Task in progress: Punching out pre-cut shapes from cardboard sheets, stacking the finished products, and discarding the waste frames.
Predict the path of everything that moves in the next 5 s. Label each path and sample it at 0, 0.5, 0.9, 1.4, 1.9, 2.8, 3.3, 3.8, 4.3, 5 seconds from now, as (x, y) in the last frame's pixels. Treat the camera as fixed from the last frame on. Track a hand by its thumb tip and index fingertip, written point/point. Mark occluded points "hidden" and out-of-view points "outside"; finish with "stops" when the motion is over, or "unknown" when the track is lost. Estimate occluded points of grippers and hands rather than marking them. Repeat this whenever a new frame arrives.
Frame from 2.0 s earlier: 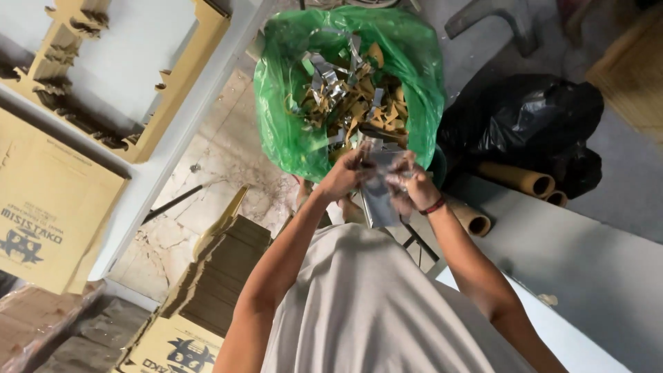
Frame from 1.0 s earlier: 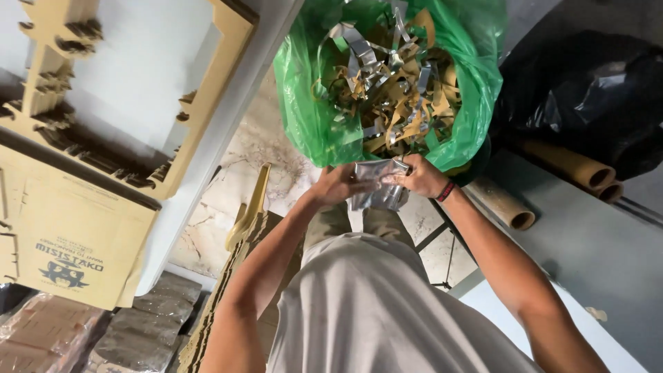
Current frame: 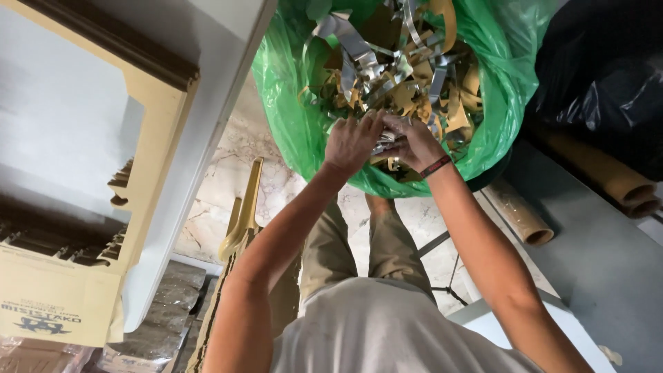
silver foil scrap: (387, 135) (386, 24) (413, 26) hidden hidden hidden hidden hidden hidden hidden
green plastic bag of scraps: (399, 81) (399, 81) (399, 81) (399, 81) (399, 81) (405, 69) (428, 90) (414, 101) (386, 81) (388, 99)
left hand: (370, 125)/(381, 110) (314, 157)/(332, 106) (330, 208)/(316, 183) (328, 236)/(320, 213) (370, 269)/(364, 251) (282, 98)/(282, 86) (238, 166)/(252, 173) (216, 176)/(241, 182) (245, 133)/(228, 133) (282, 161)/(282, 155)
right hand: (382, 110)/(377, 122) (386, 19)/(394, 4) (378, 37)/(375, 19) (375, 40)/(359, 16) (452, 214)/(455, 196) outside outside unknown

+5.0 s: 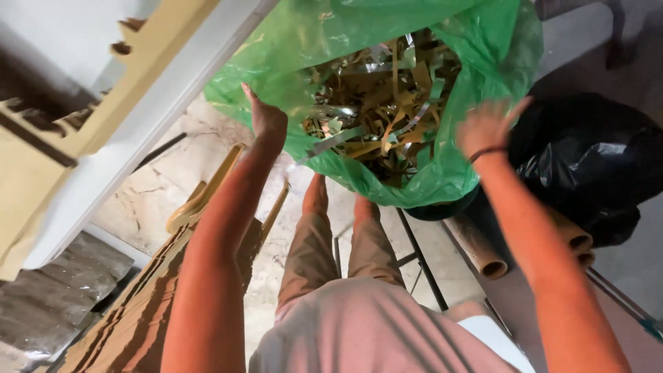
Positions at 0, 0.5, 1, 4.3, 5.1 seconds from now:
green plastic bag of scraps: (381, 98) (385, 113) (395, 115) (222, 189) (222, 189)
left hand: (270, 126)/(270, 124) (250, 171)/(256, 172) (259, 180)/(266, 179) outside/(78, 361) outside
right hand: (460, 131)/(469, 118) (435, 231)/(436, 231) (323, 196)/(326, 175) outside outside

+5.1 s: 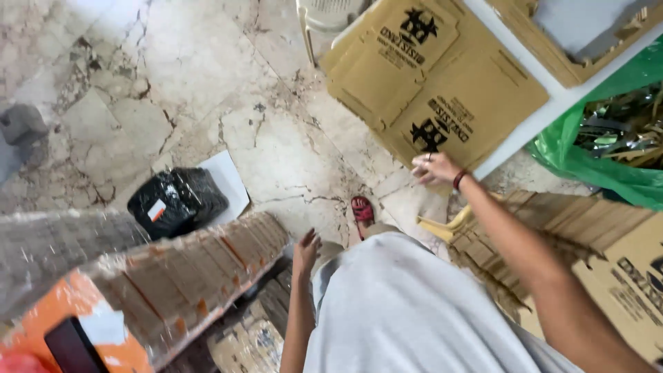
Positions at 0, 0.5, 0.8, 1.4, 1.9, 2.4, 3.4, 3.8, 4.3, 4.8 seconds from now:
punched-out printed cardboard box blank: (394, 57) (394, 57) (394, 57) (408, 60) (653, 199) (601, 324) (590, 321) (609, 308) stops
large pre-cut printed cardboard sheets: (451, 88) (451, 88) (451, 88) (451, 88) (451, 88) (451, 88) (451, 88) (441, 73) (430, 79) (431, 89)
left hand: (320, 234)/(314, 227) (333, 89)/(329, 94) (332, 71)/(331, 89) (347, 49)/(345, 62) (338, 62)/(344, 54) (340, 43)/(334, 4) (334, 59)/(325, 33) (388, 59)/(390, 30) (335, 63)/(327, 40) (340, 47)/(341, 49)
right hand: (418, 160)/(417, 156) (383, 139)/(375, 149) (370, 124)/(351, 133) (408, 69)/(411, 80) outside outside/(572, 372) outside outside outside (436, 188)/(440, 194)

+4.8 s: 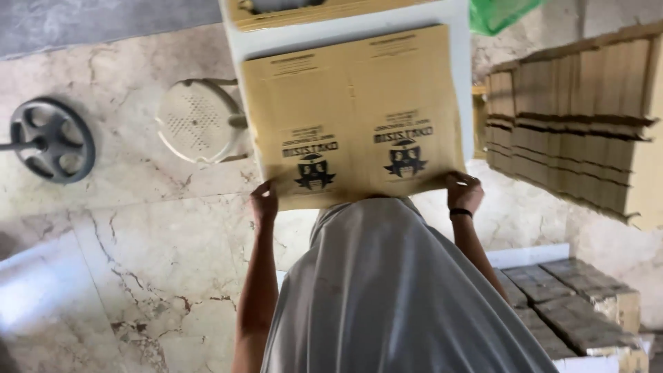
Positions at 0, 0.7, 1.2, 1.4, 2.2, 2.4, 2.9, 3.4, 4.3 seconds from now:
large pre-cut printed cardboard sheets: (354, 116) (355, 121) (351, 113) (353, 111) (354, 111) (351, 113) (352, 111) (349, 119) (343, 132)
left hand: (272, 184)/(273, 181) (291, 187)/(259, 182) (294, 187)/(262, 182) (294, 186)/(262, 179) (296, 190)/(263, 179) (298, 188)/(264, 179) (298, 191)/(268, 179) (303, 192)/(276, 179) (290, 197)/(267, 177)
right hand: (447, 177)/(455, 176) (450, 177)/(452, 178) (450, 176)/(455, 179) (450, 178)/(454, 179) (446, 176)/(454, 179) (452, 169)/(454, 167) (441, 169)/(443, 181) (439, 164)/(439, 167) (432, 197)/(430, 201)

